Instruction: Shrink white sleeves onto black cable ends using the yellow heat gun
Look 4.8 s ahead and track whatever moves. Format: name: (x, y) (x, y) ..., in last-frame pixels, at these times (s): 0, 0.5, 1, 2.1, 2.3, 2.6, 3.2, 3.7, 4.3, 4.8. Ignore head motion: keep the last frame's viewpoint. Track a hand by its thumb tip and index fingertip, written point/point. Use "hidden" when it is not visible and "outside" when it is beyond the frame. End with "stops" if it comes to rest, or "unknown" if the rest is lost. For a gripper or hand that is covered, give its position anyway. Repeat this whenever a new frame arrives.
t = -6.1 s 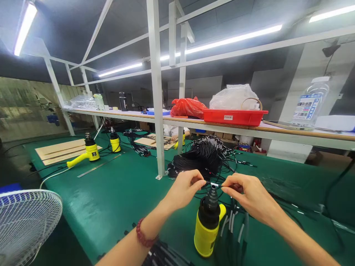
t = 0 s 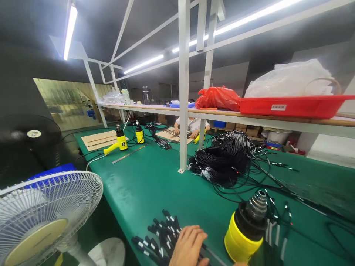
black cable with white sleeve: (214, 255) (241, 255) (301, 254) (267, 189) stops

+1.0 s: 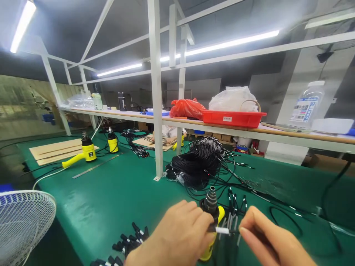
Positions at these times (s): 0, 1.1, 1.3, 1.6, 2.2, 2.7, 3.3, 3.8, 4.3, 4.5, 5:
black cable with white sleeve: (222, 231) (214, 186) (214, 186) (213, 186) (213, 185) (214, 185) (214, 185) (213, 185) (212, 185) (212, 184) (213, 187)
left hand: (218, 235)/(208, 235) (204, 181)/(201, 193) (204, 182)/(202, 193) (205, 183)/(203, 191) (203, 180)/(201, 195) (203, 179)/(203, 192) (204, 184)/(206, 186) (203, 181)/(203, 187) (204, 179)/(201, 188) (204, 179)/(203, 182) (204, 178)/(201, 191)
right hand: (237, 222)/(245, 239) (219, 185)/(227, 194) (219, 185)/(227, 194) (218, 186)/(226, 194) (220, 184)/(222, 195) (222, 185)/(222, 195) (222, 185)/(222, 194) (222, 185)/(222, 196) (221, 185)/(221, 194) (221, 186)/(221, 193) (222, 187)/(222, 199)

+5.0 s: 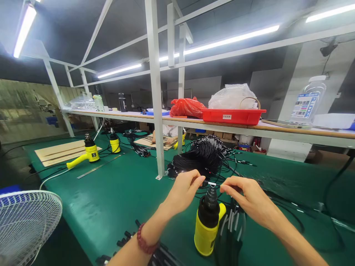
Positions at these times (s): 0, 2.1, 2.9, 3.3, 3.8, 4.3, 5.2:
black cable with white sleeve: hidden (158, 249) (173, 231) (228, 202) (220, 189) (215, 184) (214, 183)
left hand: (204, 176)/(201, 188) (159, 226)/(166, 223) (151, 208)/(150, 213) (219, 200)/(216, 206) (209, 191)/(203, 195) (204, 179)/(200, 191) (205, 180)/(202, 185)

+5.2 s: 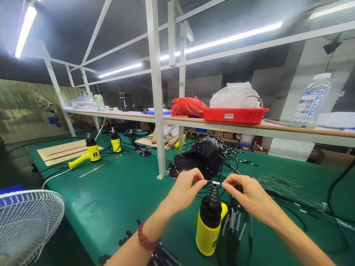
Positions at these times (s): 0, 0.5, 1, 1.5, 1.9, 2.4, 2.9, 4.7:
left hand: (207, 180)/(204, 185) (206, 177)/(204, 190) (207, 178)/(206, 184) (206, 178)/(206, 185) (205, 175)/(204, 190) (206, 178)/(205, 180) (206, 174)/(203, 189) (157, 245)/(163, 238)
right hand: (222, 183)/(227, 192) (224, 183)/(227, 193) (225, 183)/(224, 192) (223, 183)/(223, 190) (225, 182)/(225, 192) (224, 184)/(222, 188) (225, 182)/(228, 198) (262, 206)/(263, 209)

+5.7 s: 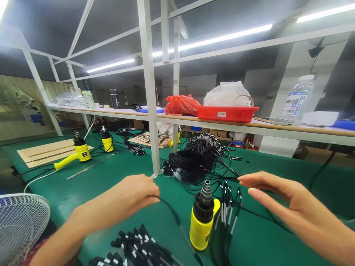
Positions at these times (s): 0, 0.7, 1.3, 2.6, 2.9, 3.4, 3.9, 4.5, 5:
black cable with white sleeve: (176, 218) (213, 186) (209, 181) stops
left hand: (161, 200)/(153, 204) (199, 189)/(197, 191) (200, 176)/(193, 187) (199, 175)/(198, 186) (198, 172)/(195, 186) (198, 172)/(196, 186) (199, 176)/(197, 182) (199, 172)/(194, 187) (198, 170)/(194, 183)
right hand: (249, 192)/(240, 182) (219, 183)/(224, 196) (213, 178)/(220, 187) (215, 179)/(217, 189) (216, 179)/(217, 190) (216, 179)/(216, 187) (217, 180)/(217, 186) (217, 180)/(219, 191) (216, 180)/(218, 192)

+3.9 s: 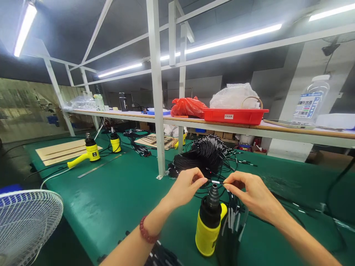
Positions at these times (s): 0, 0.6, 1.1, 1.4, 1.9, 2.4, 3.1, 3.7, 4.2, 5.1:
black cable with white sleeve: (216, 182) (216, 183) (216, 182) (249, 197) (246, 216) (246, 216) hidden hidden hidden hidden
black cable with white sleeve: hidden hidden hidden hidden (168, 254) (194, 232) (218, 187) (216, 183) stops
left hand: (207, 179)/(205, 184) (206, 175)/(202, 189) (206, 172)/(202, 185) (187, 189)/(188, 191) (157, 246)/(160, 245) (176, 208)/(171, 213) (210, 186)/(200, 193) (206, 177)/(202, 188) (207, 178)/(203, 186) (206, 179)/(204, 185)
right hand: (225, 184)/(225, 189) (225, 183)/(227, 194) (224, 183)/(227, 196) (243, 183)/(242, 185) (267, 207)/(266, 204) (261, 191)/(254, 186) (226, 185)/(237, 196) (221, 181)/(232, 189) (222, 181)/(232, 189) (224, 184)/(229, 194)

